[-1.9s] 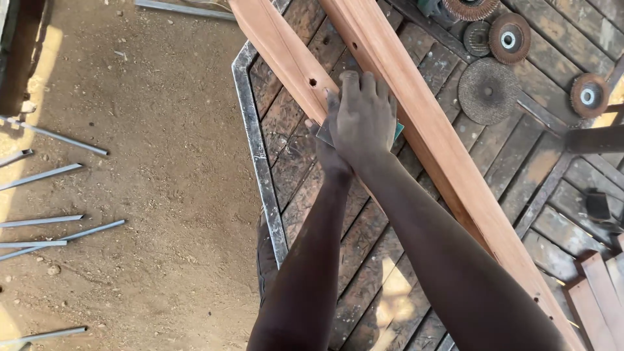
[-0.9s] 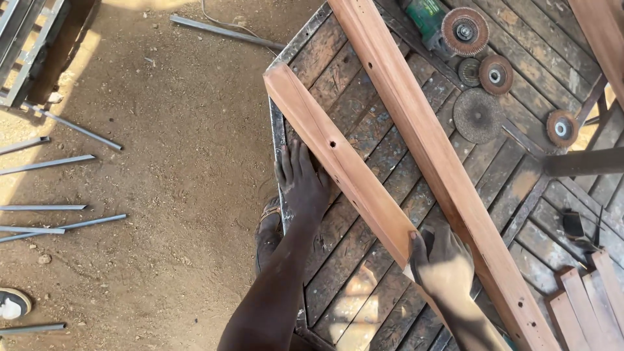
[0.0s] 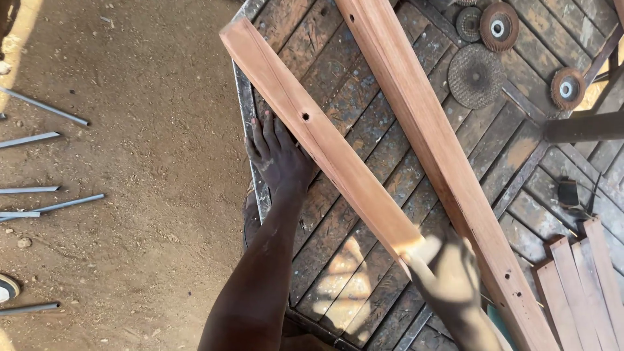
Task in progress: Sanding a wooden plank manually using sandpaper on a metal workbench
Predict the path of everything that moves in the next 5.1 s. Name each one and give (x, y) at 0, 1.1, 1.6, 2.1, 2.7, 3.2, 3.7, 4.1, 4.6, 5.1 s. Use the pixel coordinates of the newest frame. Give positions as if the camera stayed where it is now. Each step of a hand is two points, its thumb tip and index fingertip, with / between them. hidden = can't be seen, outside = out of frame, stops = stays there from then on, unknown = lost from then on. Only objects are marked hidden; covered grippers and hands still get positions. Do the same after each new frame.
curved wooden plank with drilled holes: (366, 195) (359, 187) (345, 172) (326, 146) (352, 174) (337, 163) (347, 179) (335, 161) (348, 163) (339, 153)
dark folded piece of sandpaper: (427, 250) (397, 221) (362, 173) (335, 148) (368, 196) (354, 172) (322, 112) (299, 100) (306, 106) (300, 96)
right hand: (405, 254)/(431, 238) (381, 235)/(398, 192) (345, 180)/(374, 142) (321, 154)/(345, 119) (355, 202)/(380, 168) (340, 177)/(366, 143) (312, 110)/(331, 78) (289, 90)/(300, 66) (294, 96)/(302, 78) (282, 78)/(289, 60)

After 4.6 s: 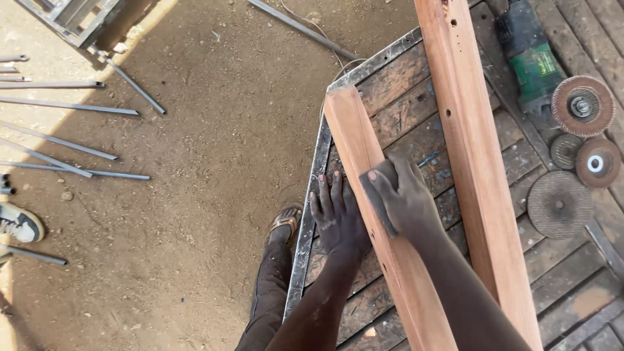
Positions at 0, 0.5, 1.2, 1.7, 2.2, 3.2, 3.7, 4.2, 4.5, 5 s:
curved wooden plank with drilled holes: (398, 249) (393, 237) (402, 273) (397, 285) (396, 274) (404, 280) (409, 283) (396, 262) (397, 265) (399, 259)
dark folded piece of sandpaper: (379, 185) (377, 173) (449, 304) (459, 326) (451, 327) (454, 336) (452, 337) (430, 280) (398, 200) (392, 172)
left hand: (366, 207)/(346, 179) (363, 206)/(347, 179) (352, 201)/(342, 180) (349, 197)/(342, 180) (355, 199)/(345, 182) (354, 199)/(346, 180) (375, 140)/(330, 139) (349, 137)/(326, 132) (355, 140)/(334, 133) (352, 141)/(331, 135)
right hand: (372, 173)/(384, 157) (368, 154)/(376, 136) (434, 311)/(428, 280) (451, 336)/(458, 296) (454, 339)/(456, 308) (450, 334)/(448, 338) (450, 335)/(451, 337) (422, 275)/(420, 280) (398, 195)/(397, 203) (388, 168)/(388, 174)

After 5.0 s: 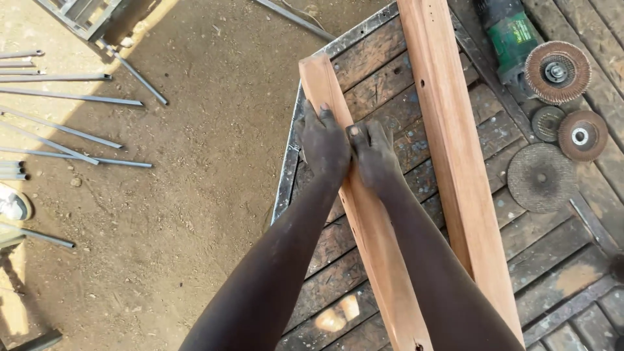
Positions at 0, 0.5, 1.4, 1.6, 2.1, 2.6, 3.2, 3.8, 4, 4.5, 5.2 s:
curved wooden plank with drilled holes: (371, 224) (364, 206) (354, 178) (356, 181) (350, 173) (359, 185) (369, 220) (360, 217) (359, 188) (366, 237) (377, 221)
dark folded piece of sandpaper: (359, 134) (356, 125) (332, 65) (331, 53) (325, 60) (332, 64) (396, 263) (338, 120) (358, 203) (347, 189) (392, 281)
left hand: (323, 107)/(306, 104) (307, 48)/(311, 63) (302, 47)/(311, 56) (308, 49)/(316, 60) (296, 48)/(311, 54) (306, 50)/(316, 64) (303, 121)/(292, 107) (311, 131)/(295, 109) (312, 129)/(295, 107) stops
right hand: (354, 129)/(356, 137) (353, 120)/(356, 132) (321, 62)/(330, 76) (319, 48)/(330, 60) (313, 56)/(331, 63) (324, 59)/(346, 68) (380, 266)/(406, 237) (322, 128)/(355, 98) (338, 211)/(379, 174) (332, 195)/(371, 161) (381, 288)/(414, 256)

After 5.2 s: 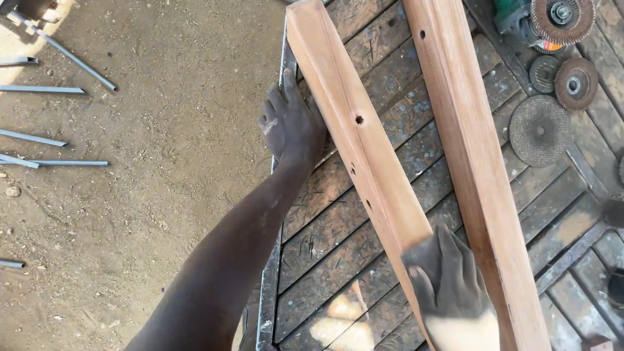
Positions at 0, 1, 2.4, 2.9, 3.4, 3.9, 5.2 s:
curved wooden plank with drilled holes: (390, 195) (371, 184) (370, 194) (378, 165) stops
dark folded piece of sandpaper: (424, 257) (360, 117) (368, 147) (323, 33) (322, 33) (318, 21) (328, 31)
right hand: (413, 267)/(445, 227) (349, 120)/(375, 98) (355, 146)/(385, 127) (312, 40)/(340, 29) (311, 36)/(339, 27) (301, 5)/(330, 2) (326, 3)/(342, 35)

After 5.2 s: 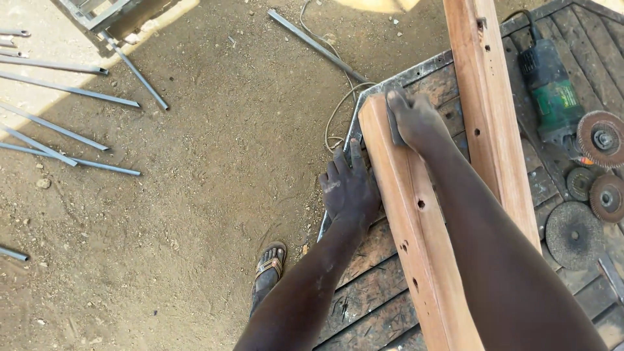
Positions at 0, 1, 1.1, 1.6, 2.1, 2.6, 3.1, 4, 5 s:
curved wooden plank with drilled holes: (424, 239) (422, 244) (421, 237) (418, 230) (414, 243) (415, 244) (421, 247) (417, 240) outside
dark folded piece of sandpaper: (396, 115) (400, 125) (401, 129) (401, 123) (393, 113) (397, 127) (406, 151) (390, 119) (421, 197)
right hand: (401, 94)/(406, 120) (396, 103)/(401, 110) (399, 108)/(402, 115) (400, 99)/(403, 107) (393, 89)/(398, 100) (395, 104)/(402, 113) (403, 130)/(408, 138) (392, 94)/(397, 104) (411, 194)/(436, 188)

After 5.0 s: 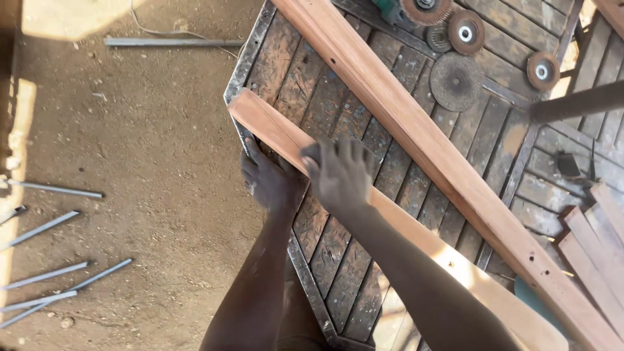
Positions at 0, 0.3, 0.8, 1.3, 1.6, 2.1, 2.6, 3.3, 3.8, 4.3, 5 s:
curved wooden plank with drilled holes: (409, 234) (466, 276) (505, 306) (484, 292) (487, 293) (501, 310) (483, 294) (479, 291) (447, 265) (435, 261) (442, 256)
dark folded piece of sandpaper: (316, 156) (367, 191) (547, 334) (548, 341) (548, 341) outside (384, 349) (488, 342) (398, 226) (373, 226) (428, 250)
left hand: (280, 158)/(247, 141) (308, 195)/(274, 172) (408, 284)/(434, 245) (417, 289)/(416, 259) (418, 287)/(419, 263) (402, 271)/(423, 239) (377, 227)/(393, 211) (323, 190)/(347, 165) (282, 163)/(292, 134) (286, 157)/(298, 135) (285, 154)/(298, 136)
right hand: (307, 160)/(322, 140) (358, 195)/(375, 175) (544, 336)/(562, 316) (549, 339)/(573, 325) (547, 340)/(575, 328) outside outside outside/(493, 331) (355, 238)/(380, 214) (347, 233)/(358, 215) (400, 264)/(407, 248)

